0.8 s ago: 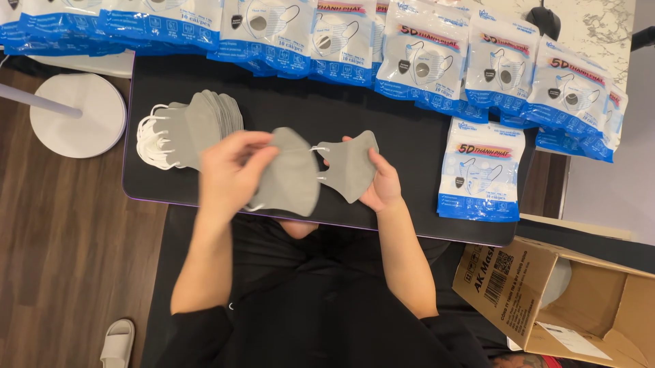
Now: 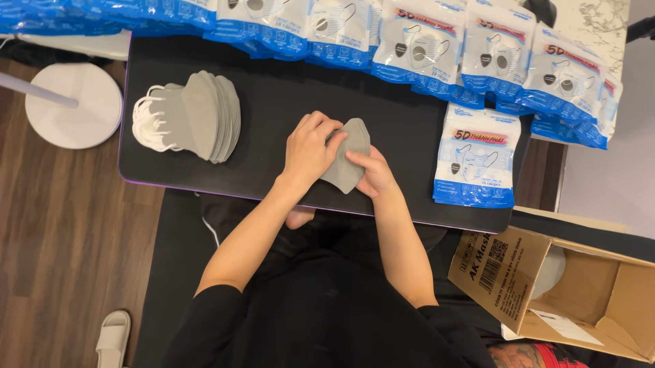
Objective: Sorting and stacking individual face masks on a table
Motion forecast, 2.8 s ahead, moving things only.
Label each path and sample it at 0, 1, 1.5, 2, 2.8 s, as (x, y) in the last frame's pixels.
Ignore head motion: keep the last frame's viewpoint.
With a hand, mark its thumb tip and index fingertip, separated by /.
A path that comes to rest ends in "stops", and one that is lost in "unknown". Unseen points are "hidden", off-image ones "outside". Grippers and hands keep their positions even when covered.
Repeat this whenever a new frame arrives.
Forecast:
left hand: (344, 134)/(339, 130) (337, 135)/(332, 127) (313, 139)/(308, 131) (310, 138)/(309, 133) (301, 138)/(309, 135)

